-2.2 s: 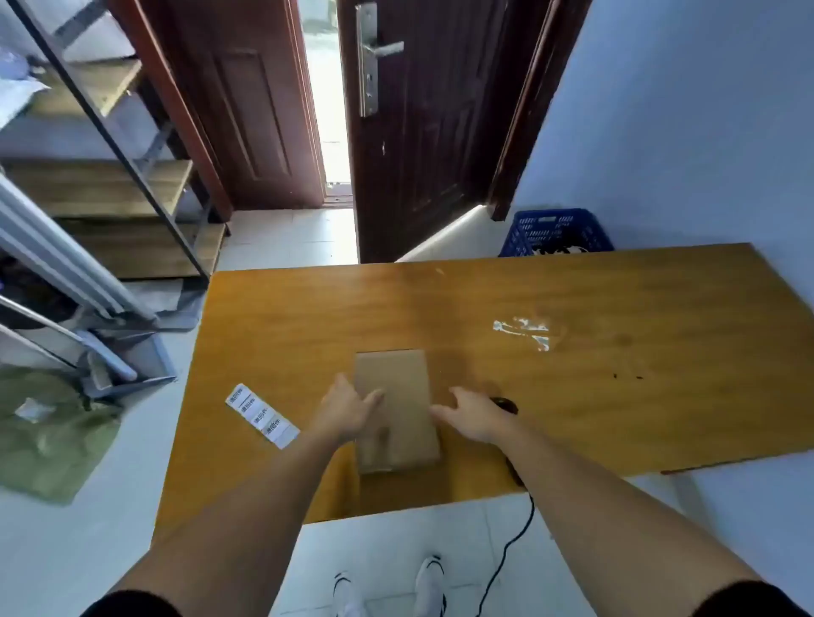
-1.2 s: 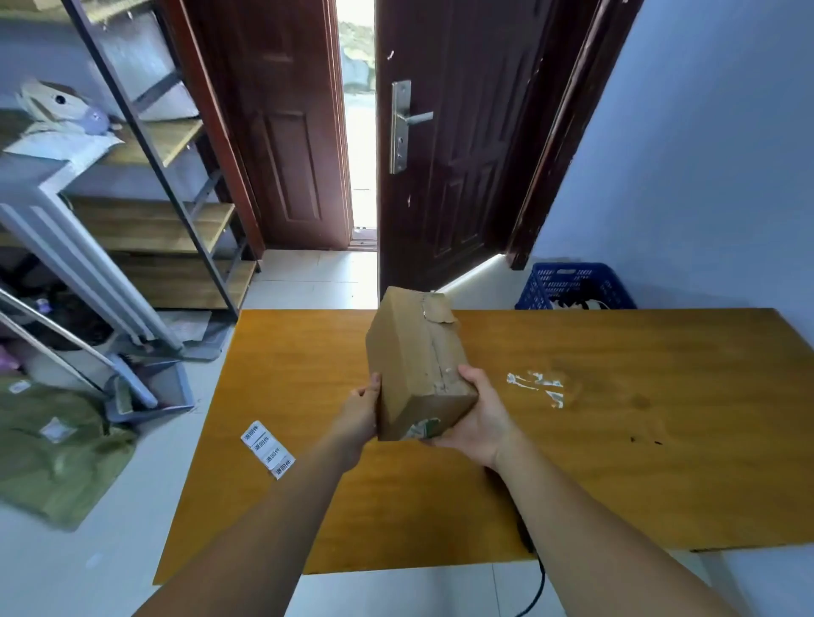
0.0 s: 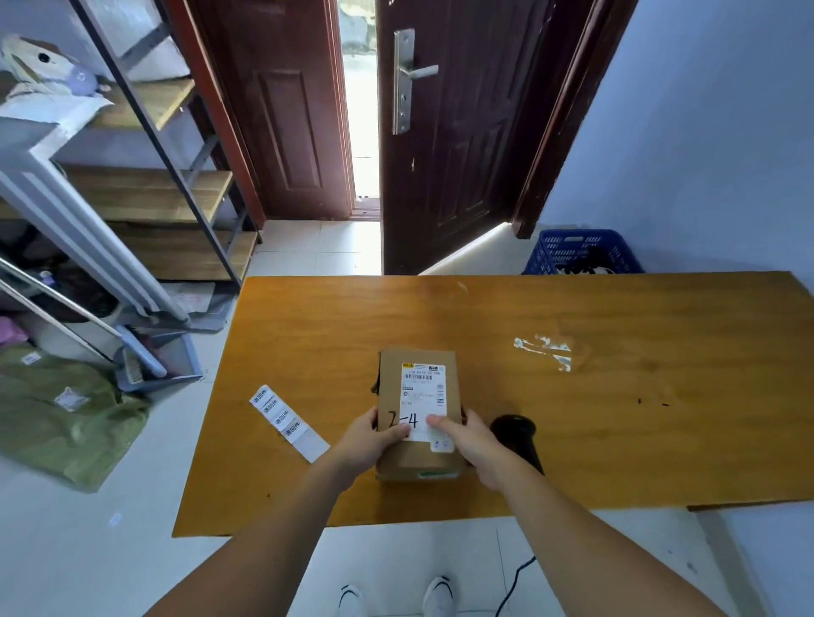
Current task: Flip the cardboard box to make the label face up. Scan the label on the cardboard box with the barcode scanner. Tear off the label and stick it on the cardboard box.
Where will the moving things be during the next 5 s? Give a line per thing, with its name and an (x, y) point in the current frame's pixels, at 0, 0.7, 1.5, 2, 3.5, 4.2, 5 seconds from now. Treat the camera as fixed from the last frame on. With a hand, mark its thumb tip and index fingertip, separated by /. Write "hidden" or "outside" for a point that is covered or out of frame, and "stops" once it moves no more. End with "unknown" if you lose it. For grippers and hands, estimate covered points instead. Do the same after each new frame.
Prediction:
cardboard box: (418, 412) (410, 430) (406, 431) (406, 430) (419, 429) stops
black barcode scanner: (521, 443) (521, 443) (531, 445) (528, 426) (532, 441) (537, 449) hidden
left hand: (414, 421)/(404, 409) (401, 444)/(385, 430) (397, 451)/(373, 463) (397, 450)/(372, 467) (410, 452)/(384, 469) (410, 452)/(384, 463) (344, 449)/(321, 425)
right hand: (425, 417)/(446, 411) (420, 451)/(434, 426) (515, 454)/(523, 456) (502, 437)/(513, 445) (511, 440)/(518, 439) (524, 452)/(530, 465) (369, 427)/(366, 392)

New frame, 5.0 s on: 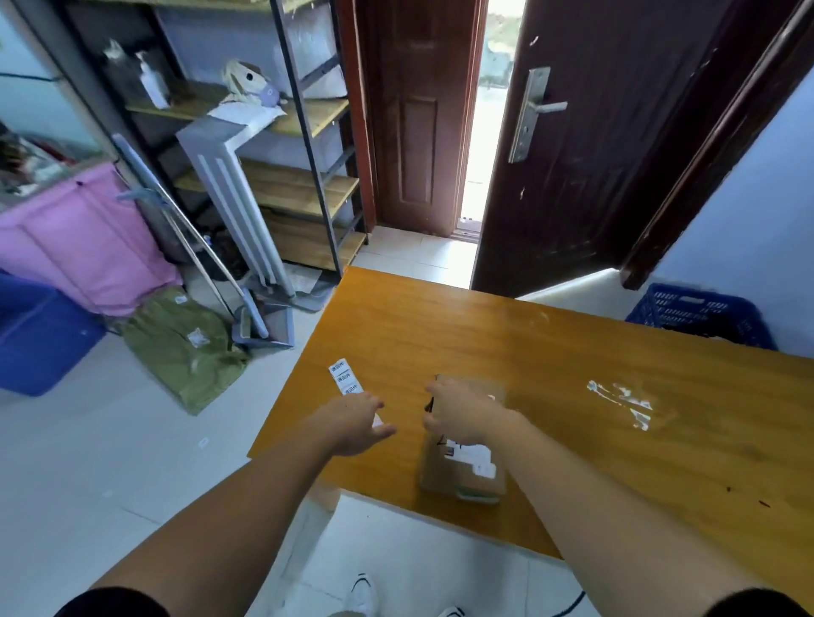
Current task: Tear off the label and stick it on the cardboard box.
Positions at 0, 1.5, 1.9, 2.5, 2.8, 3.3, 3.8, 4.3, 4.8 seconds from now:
small white sticker: hidden (359, 398) (389, 384) (492, 384) (498, 388) stops
left hand: (398, 426)/(384, 401) (360, 423)/(355, 385) (385, 385)/(383, 376) (482, 377)/(477, 388) (494, 380)/(485, 387) (490, 378)/(481, 387) (489, 373)/(479, 380) (484, 384)/(484, 379) (455, 423)/(414, 421)
right hand: (424, 413)/(429, 384) (363, 395)/(366, 393) (396, 381)/(395, 379) (491, 385)/(495, 386) (502, 388)/(503, 392) (499, 384)/(503, 385) (501, 379)/(502, 383) (500, 391)/(501, 382) (485, 432)/(508, 435)

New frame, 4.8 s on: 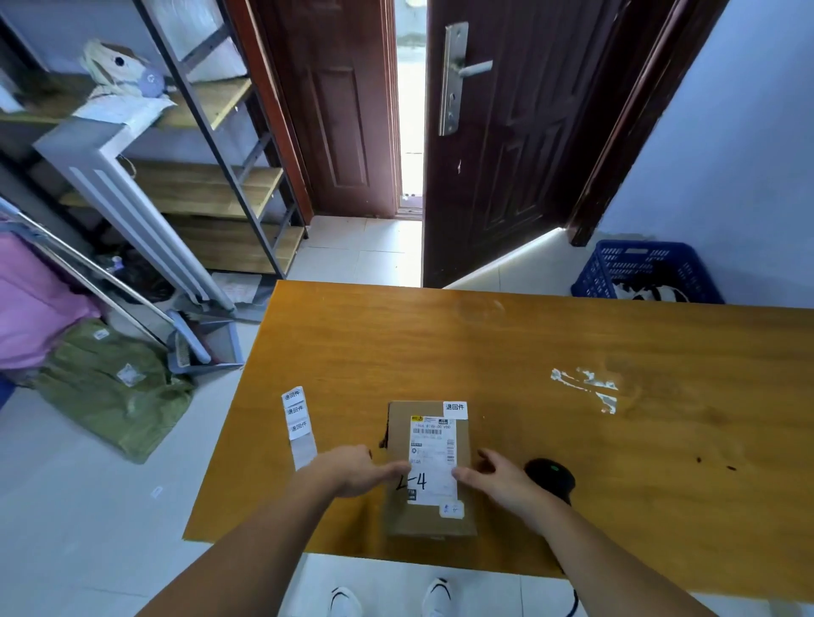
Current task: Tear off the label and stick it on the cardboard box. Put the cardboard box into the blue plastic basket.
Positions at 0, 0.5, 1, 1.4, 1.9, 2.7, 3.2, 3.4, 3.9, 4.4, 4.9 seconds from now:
cardboard box: (430, 466) (434, 406) (328, 290) outside outside outside outside outside outside outside outside
small white sticker: (455, 410) (458, 343) (350, 185) outside outside outside outside outside outside outside outside
left hand: (413, 461)/(371, 458) (419, 415)/(404, 438) (298, 280)/(307, 291) outside outside outside outside outside outside outside outside
right hand: (447, 467)/(475, 451) (450, 424)/(469, 415) (352, 292)/(356, 299) outside/(17, 276) outside outside outside outside outside outside outside

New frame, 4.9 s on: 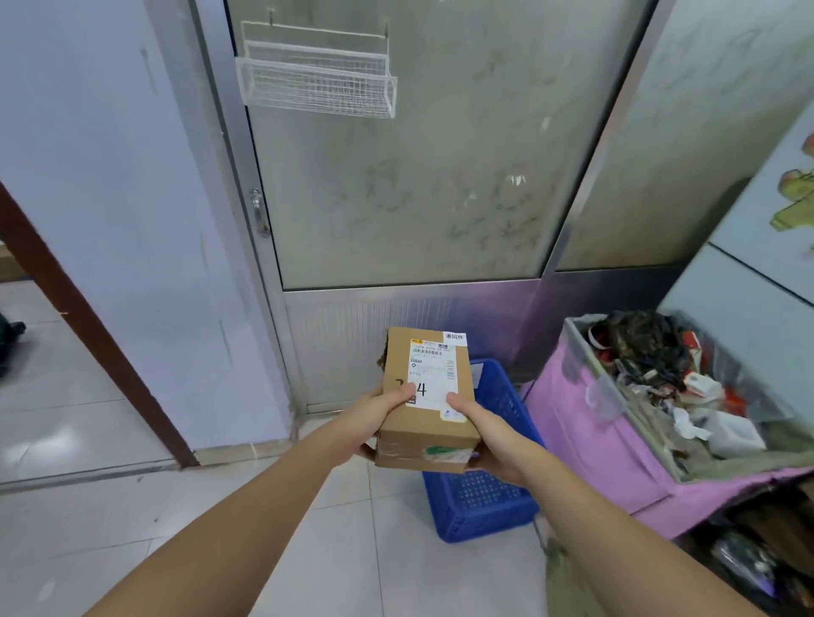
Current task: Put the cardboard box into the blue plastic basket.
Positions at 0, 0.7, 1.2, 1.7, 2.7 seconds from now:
cardboard box: (427, 397) (426, 316) (484, 319) (515, 339) (481, 421)
small white sticker: (454, 338) (455, 282) (516, 295) (545, 324) (500, 408)
left hand: (416, 385)/(411, 399) (417, 301)/(416, 314) (479, 306)/(478, 315) (508, 324)/(505, 335) (474, 414)/(474, 415)
right hand: (443, 399)/(437, 405) (434, 315)/(437, 327) (492, 318)/(495, 329) (518, 340)/(527, 359) (485, 425)/(495, 438)

